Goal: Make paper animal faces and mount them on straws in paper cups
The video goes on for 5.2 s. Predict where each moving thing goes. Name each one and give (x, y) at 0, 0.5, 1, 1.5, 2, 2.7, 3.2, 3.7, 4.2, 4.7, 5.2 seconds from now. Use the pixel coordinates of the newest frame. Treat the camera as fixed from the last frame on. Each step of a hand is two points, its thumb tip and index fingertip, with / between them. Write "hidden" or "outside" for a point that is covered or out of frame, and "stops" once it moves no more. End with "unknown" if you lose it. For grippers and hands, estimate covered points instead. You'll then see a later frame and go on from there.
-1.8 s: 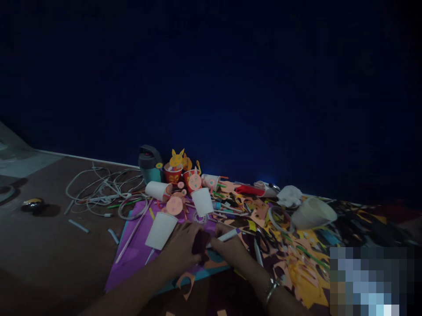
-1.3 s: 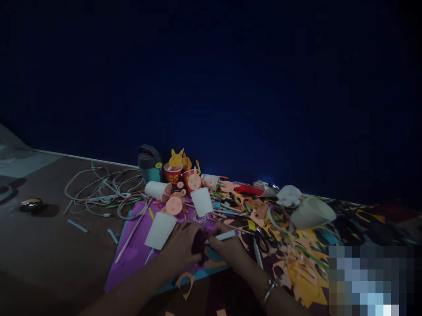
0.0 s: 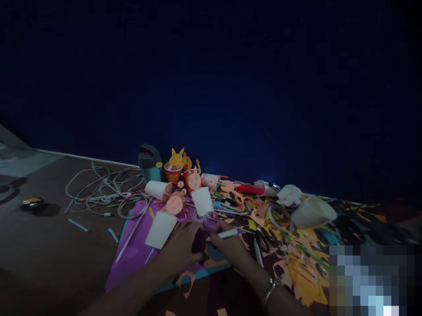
white marker pen: (226, 234) (225, 235) (225, 236) (237, 228) (244, 226) (245, 226) (244, 226) (244, 226) (243, 225) (239, 225) (235, 228)
peach paper with round cutouts: (210, 262) (210, 263) (210, 263) (211, 262) (209, 254) (215, 254) (213, 243) (216, 242) (211, 236) (213, 240) (213, 240)
left hand: (200, 253)/(203, 233) (200, 254)/(203, 234) (199, 253)/(204, 234) (202, 256)/(204, 228) (196, 249)/(205, 248) (200, 258)/(207, 255) (204, 263)/(208, 261) (214, 279)/(220, 273) (205, 253)/(209, 250) (208, 264)/(211, 258) (209, 269)/(215, 257)
right hand: (213, 235)/(216, 237) (213, 235)/(217, 238) (212, 236)/(215, 238) (221, 221)/(227, 229) (231, 215)/(234, 226) (231, 216)/(235, 226) (231, 216)/(236, 227) (230, 216)/(236, 227) (230, 216)/(234, 226) (224, 218)/(231, 227) (221, 224)/(226, 229)

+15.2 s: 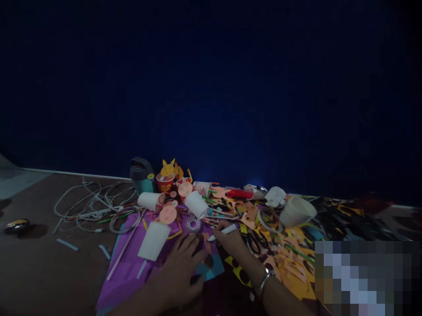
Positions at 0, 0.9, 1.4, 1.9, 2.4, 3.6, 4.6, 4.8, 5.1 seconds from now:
white marker pen: (225, 231) (224, 232) (224, 230) (225, 231) (228, 215) (238, 219) (249, 217) (248, 216) (244, 207)
peach paper with round cutouts: (206, 246) (206, 246) (207, 246) (206, 246) (206, 241) (207, 270) stops
left hand: (198, 277)/(209, 256) (197, 276)/(208, 256) (197, 276)/(208, 255) (198, 277)/(208, 256) (205, 279)/(214, 269) (217, 229)/(219, 227) (222, 222)/(226, 219) (224, 220)/(228, 219) (224, 215)/(225, 212)
right hand: (215, 231)/(218, 234) (214, 232)/(217, 235) (213, 228)/(218, 232) (214, 232)/(218, 233) (230, 210)/(232, 218) (237, 221)/(236, 220) (246, 216)/(244, 218) (248, 214)/(246, 216) (253, 207)/(250, 217)

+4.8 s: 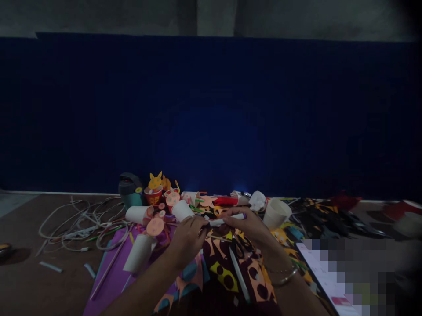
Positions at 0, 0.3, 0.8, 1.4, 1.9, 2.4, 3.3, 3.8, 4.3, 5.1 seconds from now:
white marker pen: (226, 220) (224, 212) (213, 219) stops
peach paper with round cutouts: (189, 277) (189, 277) (185, 276) (185, 281) (197, 267) (187, 224) (189, 228) (191, 230) (189, 230) (187, 228)
black-handled scissors: (237, 243) (237, 243) (237, 243) (242, 234) (240, 229) (218, 225) (205, 233) (204, 233) (202, 233) (200, 231)
left hand: (205, 227)/(209, 226) (208, 223)/(209, 220) (196, 240)/(197, 236) (184, 259)/(192, 251) (189, 255)/(194, 250) (188, 227)/(186, 232) unknown
right hand: (223, 218)/(223, 220) (230, 212)/(229, 222) (244, 243)/(235, 232) (251, 244)/(240, 238) (248, 239)/(237, 230) (219, 241)/(218, 232) (202, 247)/(203, 239) (201, 245)/(203, 239) (199, 247)/(203, 239) (197, 251)/(200, 241)

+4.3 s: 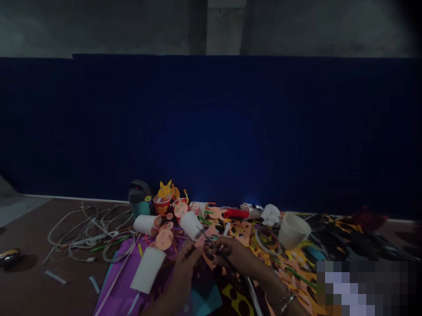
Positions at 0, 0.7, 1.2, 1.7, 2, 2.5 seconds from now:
right hand: (212, 265)/(215, 256) (211, 269)/(212, 257) (209, 266)/(213, 259) (207, 265)/(207, 259) (206, 258)/(206, 256) (206, 259)/(207, 256)

